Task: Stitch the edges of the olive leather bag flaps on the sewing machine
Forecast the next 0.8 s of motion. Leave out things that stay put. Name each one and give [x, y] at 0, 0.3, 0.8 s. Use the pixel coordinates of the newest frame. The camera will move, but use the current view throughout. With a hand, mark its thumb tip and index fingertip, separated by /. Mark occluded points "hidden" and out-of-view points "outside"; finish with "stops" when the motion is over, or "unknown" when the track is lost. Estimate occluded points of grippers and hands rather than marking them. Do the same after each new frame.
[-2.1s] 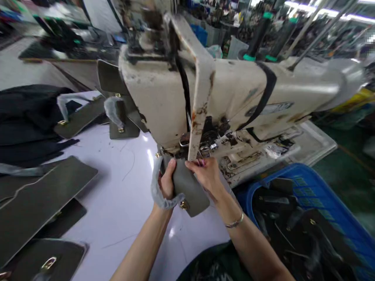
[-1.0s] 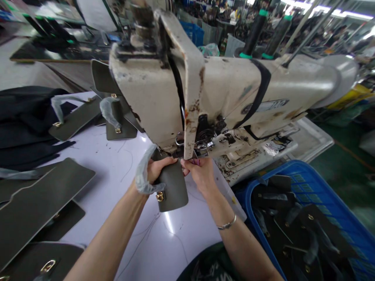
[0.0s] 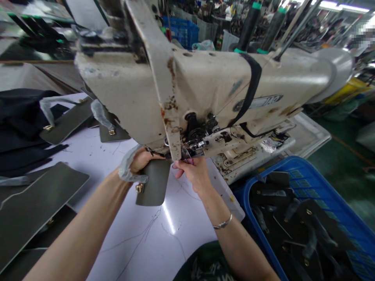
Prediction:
small olive leather flap with wrapped handle: [154, 175] [154, 175] [164, 180]
right hand: [175, 161]/[174, 168] [174, 160]/[175, 168] [172, 169]/[175, 170]

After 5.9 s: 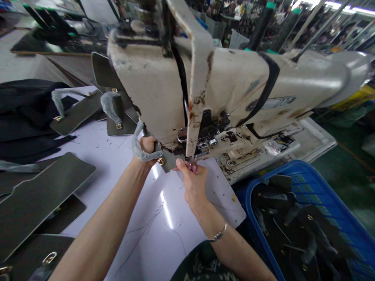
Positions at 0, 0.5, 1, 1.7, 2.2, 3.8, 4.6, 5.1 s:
small olive leather flap with wrapped handle: [154, 147] [146, 139] [133, 156] [138, 189] [133, 193] [137, 176] [141, 177] [137, 184]
pink thread snips: [192, 165] [184, 165] [188, 165] [195, 167] [197, 167] [194, 165] [189, 166] [185, 165]
right hand: [178, 159]/[176, 168] [172, 160]/[177, 175] [178, 160]/[184, 174] [184, 167]/[186, 177] [185, 166]/[186, 173] [181, 159]/[177, 168] [179, 156]/[173, 162] [175, 157]/[170, 166]

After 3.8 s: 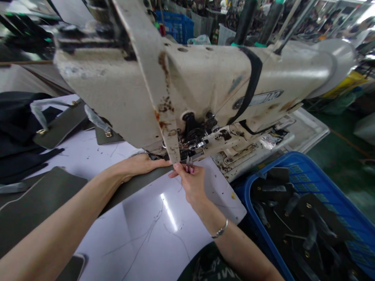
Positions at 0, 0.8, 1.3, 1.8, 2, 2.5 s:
small olive leather flap with wrapped handle: [130, 186] [134, 186] [131, 194] [155, 211] [173, 212] [191, 198]
pink thread snips: [189, 168] [184, 169] [180, 169] [186, 168] [189, 167] [194, 162]
left hand: [171, 161]/[167, 159] [168, 163]/[167, 164] [169, 162]/[167, 169] [171, 161]/[173, 170] [172, 161]/[174, 163] [173, 160]/[170, 159]

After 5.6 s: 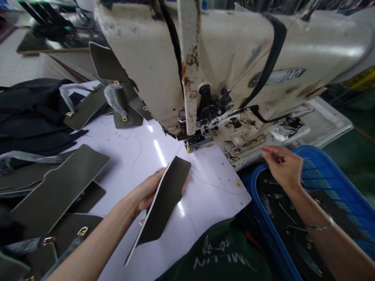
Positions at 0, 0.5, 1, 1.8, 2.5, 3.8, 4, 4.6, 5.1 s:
small olive leather flap with wrapped handle: [163, 203] [142, 143] [143, 146] stops
large olive leather flap with wrapped handle: [60, 189] [60, 189] [55, 181] [161, 167] [151, 139] [147, 129] [147, 128] [135, 126] [119, 152]
pink thread snips: [278, 158] [236, 175] [214, 182] [190, 161] [200, 153] [194, 152] [194, 150] [191, 149] [198, 150]
left hand: [177, 170]/[187, 174] [157, 147]/[155, 136] [64, 179]/[58, 168] [144, 169]/[146, 162] [161, 149]/[154, 143] [160, 136]/[153, 132] [160, 135]/[153, 131] [156, 139]/[148, 133] unknown
right hand: [266, 152]/[262, 148] [229, 172]/[224, 170] [204, 180]/[201, 176] [170, 163]/[172, 165] [181, 156]/[183, 163] [179, 147]/[179, 158] [179, 146]/[182, 159] [179, 143]/[178, 151] [182, 145]/[184, 152]

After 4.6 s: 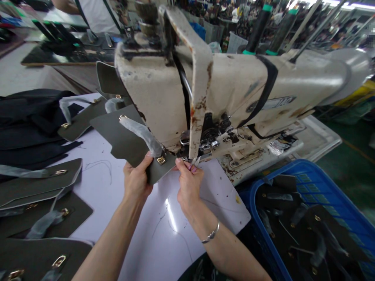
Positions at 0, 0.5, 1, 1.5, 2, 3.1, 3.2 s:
small olive leather flap with wrapped handle: [142, 163] [142, 163] [142, 163] [142, 163] [144, 160] [151, 194] [151, 194]
large olive leather flap with wrapped handle: [135, 142] [115, 169] [128, 198] [142, 195] [160, 187] [110, 168] [121, 168]
pink thread snips: [190, 165] [197, 165] [198, 171] [201, 164] [191, 176] [167, 168] [171, 172]
right hand: [178, 159]/[177, 167] [181, 161]/[182, 168] [187, 169]/[188, 180] [186, 161]/[188, 169] [171, 175]/[171, 186] [169, 158]/[155, 162] [171, 160]/[155, 166]

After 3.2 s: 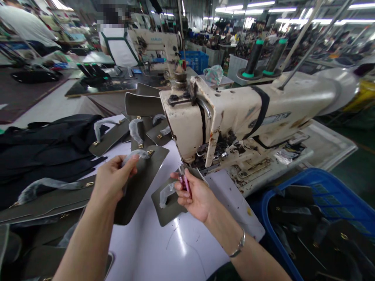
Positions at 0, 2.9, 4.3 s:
small olive leather flap with wrapped handle: [169, 201] hidden [155, 198]
large olive leather flap with wrapped handle: [138, 180] [165, 143] [165, 143]
pink thread snips: [185, 181] hidden [216, 180]

